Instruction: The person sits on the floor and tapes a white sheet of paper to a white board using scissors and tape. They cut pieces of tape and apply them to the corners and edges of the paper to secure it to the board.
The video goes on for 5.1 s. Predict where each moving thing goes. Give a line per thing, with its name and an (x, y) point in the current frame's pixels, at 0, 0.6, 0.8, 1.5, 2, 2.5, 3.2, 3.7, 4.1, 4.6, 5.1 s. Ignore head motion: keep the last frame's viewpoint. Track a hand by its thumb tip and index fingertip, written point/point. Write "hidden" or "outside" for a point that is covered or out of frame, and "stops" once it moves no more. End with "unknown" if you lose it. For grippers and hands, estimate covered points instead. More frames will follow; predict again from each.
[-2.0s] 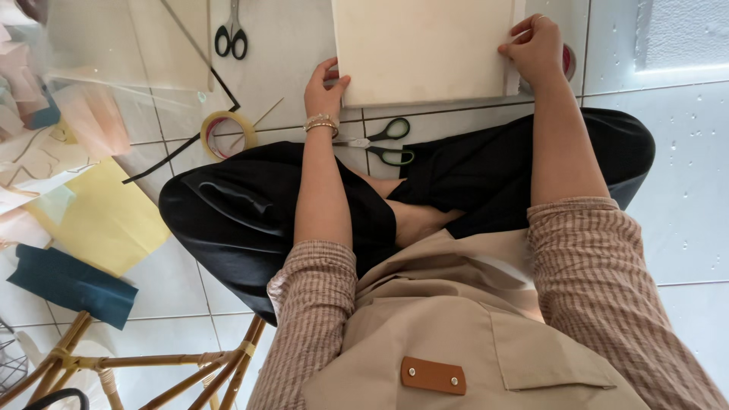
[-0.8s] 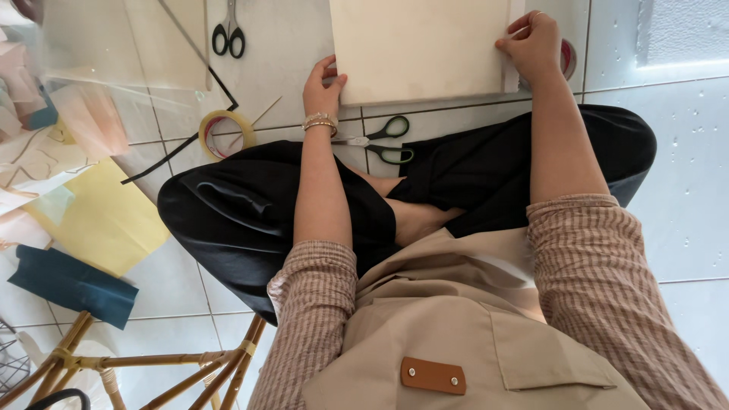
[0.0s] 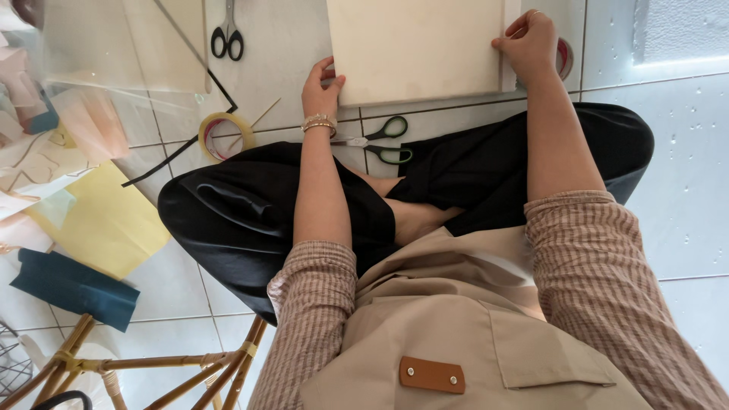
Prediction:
translucent cream paper sheet: (416, 48) (416, 47) (416, 47) (417, 51) (417, 53) (417, 53) (415, 41) (414, 12) outside (392, 21) (380, 59)
left hand: (341, 77)/(334, 58) (341, 77)/(334, 58) (340, 77)/(334, 58) (339, 78)/(331, 49) (340, 78)/(334, 51) (341, 76)/(329, 50) (340, 79)/(331, 50) (343, 74)/(340, 61) (281, 3)/outside (471, 94)/(448, 56) (276, 129)/(259, 120)
right hand: (493, 41)/(510, 35) (493, 41)/(509, 35) (493, 42)/(508, 37) (493, 43)/(508, 37) (493, 41)/(508, 36) (493, 42)/(508, 36) (484, 42)/(504, 33) (486, 43)/(506, 27) (470, 28)/(476, 30) (455, 64)/(455, 38) (508, 42)/(521, 37)

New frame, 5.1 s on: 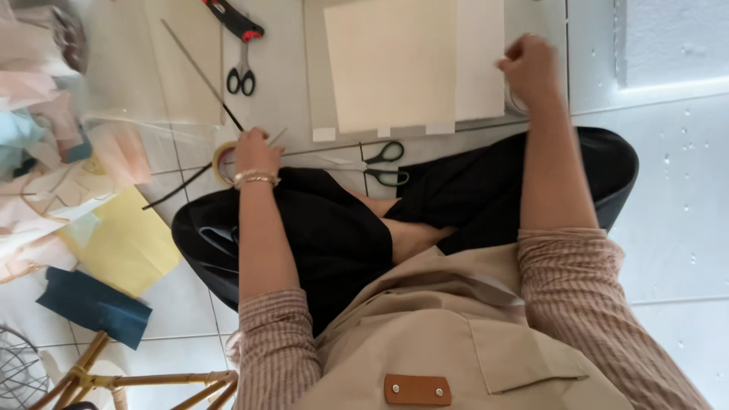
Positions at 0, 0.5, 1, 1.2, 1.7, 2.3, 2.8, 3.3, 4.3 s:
green and black scissors: (369, 166) (369, 166) (369, 166) (369, 166) (369, 158) (500, 138) (460, 177) (484, 179) (431, 143)
white tape roll with red core: (518, 100) (493, 88) (399, 224) (402, 228) (405, 236) (410, 228) (414, 228) (425, 236) (443, 217)
small white tape piece: hidden hidden hidden hidden hidden hidden hidden (419, 151) (474, 46)
left hand: (282, 146)/(267, 138) (405, 159)/(383, 125) (402, 242)/(392, 204) (400, 242)/(388, 209) (396, 232)/(390, 209) (407, 220)/(395, 183) (407, 218)/(393, 174) (428, 243)/(412, 155) (412, 92)/(419, 72)
right hand: (496, 63)/(508, 58) (479, 110)/(491, 104) (405, 227)/(392, 213) (408, 214)/(406, 220) (390, 155)/(391, 147) (506, 176)/(524, 136) (470, 207)/(489, 168) (498, 202)/(516, 177) (470, 43)/(473, 43)

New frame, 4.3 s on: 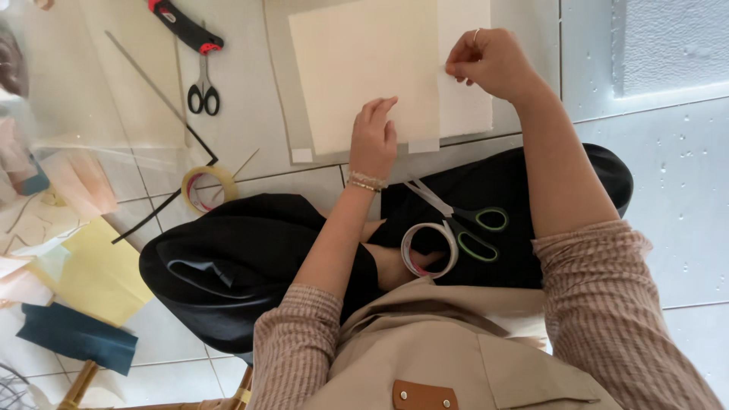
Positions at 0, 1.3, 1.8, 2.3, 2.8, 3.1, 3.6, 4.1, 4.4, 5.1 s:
green and black scissors: (456, 218) (456, 218) (456, 218) (456, 218) (456, 218) (456, 218) (456, 218) (456, 218) (456, 218) (391, 181)
white tape roll with red core: (429, 249) (429, 249) (429, 249) (429, 249) (429, 249) (429, 249) (429, 249) (429, 249) (429, 249) (390, 290)
small white tape piece: (453, 73) (427, 82) (428, 83) (430, 85) (430, 86) (429, 87) (431, 90) (428, 89) hidden hidden
left hand: (389, 121)/(395, 99) (423, 82)/(419, 89) (423, 85)/(419, 92) (424, 87)/(419, 93) (425, 88)/(421, 94) (424, 87)/(421, 94) (426, 91)/(407, 86) (403, 116)/(389, 89) (423, 243)/(399, 206) (398, 311)/(388, 266)
right hand: (449, 70)/(452, 70) (434, 65)/(437, 67) (434, 70)/(436, 67) (434, 72)/(437, 69) (434, 72)/(437, 70) (434, 73)/(438, 70) (433, 78)/(457, 53) (432, 74)/(446, 68) (443, 67)/(445, 60) (421, 190)/(418, 166)

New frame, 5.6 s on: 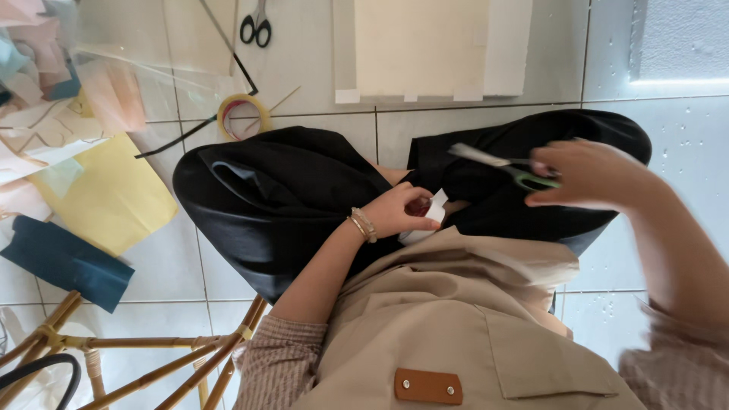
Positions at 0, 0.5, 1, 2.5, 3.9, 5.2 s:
green and black scissors: (510, 166) (572, 197) (561, 216) (494, 226) (489, 216) (489, 216)
white tape roll with red core: (421, 222) (425, 212) (424, 219) (425, 220) (457, 183) (435, 182)
small white tape piece: hidden hidden hidden (461, 178) (527, 116) hidden
left hand: (437, 225)/(434, 203) (439, 196)/(437, 162) (441, 212)/(443, 195) (438, 226)/(451, 184) (491, 149)/(510, 99) (469, 52)/(465, 13)
right hand: (528, 205)/(545, 183) (627, 220)/(602, 212) (575, 265)/(587, 237) (509, 259)/(523, 247) (550, 107)/(545, 104) unknown

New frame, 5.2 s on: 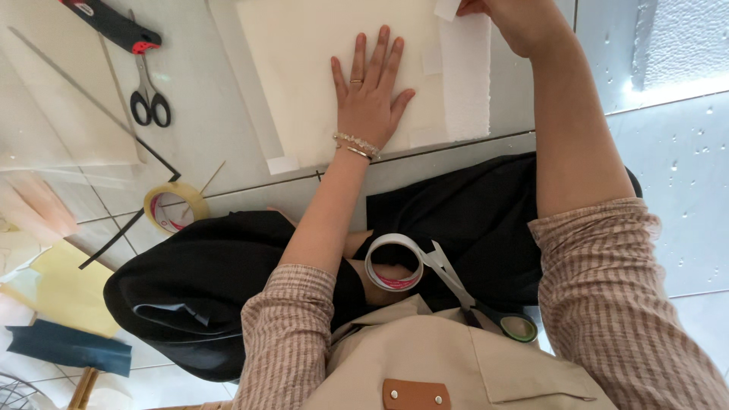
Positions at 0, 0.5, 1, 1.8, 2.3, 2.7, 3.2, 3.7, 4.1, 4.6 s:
left hand: (414, 88)/(399, 41) (412, 92)/(402, 39) (409, 89)/(413, 11) outside outside/(404, 2) outside stops

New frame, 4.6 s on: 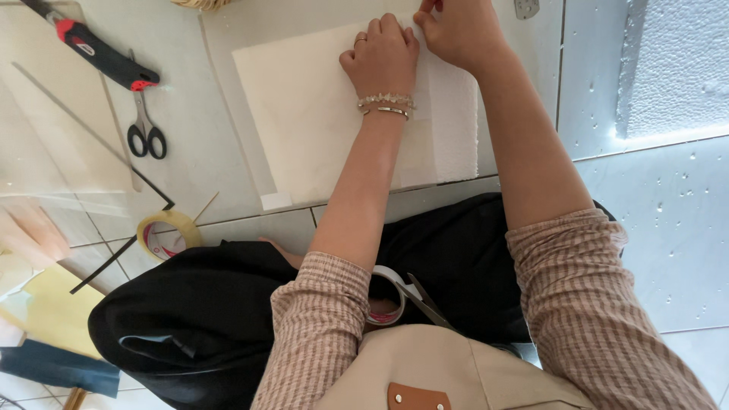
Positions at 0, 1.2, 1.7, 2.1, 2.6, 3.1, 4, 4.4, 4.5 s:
translucent cream paper sheet: (326, 100) (326, 100) (326, 100) (326, 100) (326, 100) (326, 100) (352, 103) (356, 107) (357, 106)
green and black scissors: (428, 303) (428, 303) (428, 303) (460, 323) (492, 369) (497, 355) (456, 72) stops
white tape roll with red core: (382, 296) (382, 296) (382, 296) (397, 287) (378, 365) (386, 384) (366, 328) stops
small white tape piece: (418, 36) (402, 60) hidden hidden hidden hidden hidden hidden hidden
left hand: (402, 32)/(391, 39) (240, 171)/(228, 163) (340, 250)/(325, 227) (413, 312)/(399, 270) (388, 403)/(367, 334) outside/(357, 358) (343, 336)/(354, 301) (343, 332)/(354, 293) (344, 331)/(354, 294)
right hand: (424, 16)/(426, 19) (468, 135)/(482, 124) (442, 374)/(469, 367) (468, 366)/(496, 354) (404, 406)/(434, 376) (413, 404)/(434, 371) (411, 131)/(463, 128) (425, 129)/(465, 125) (432, 129)/(465, 124)

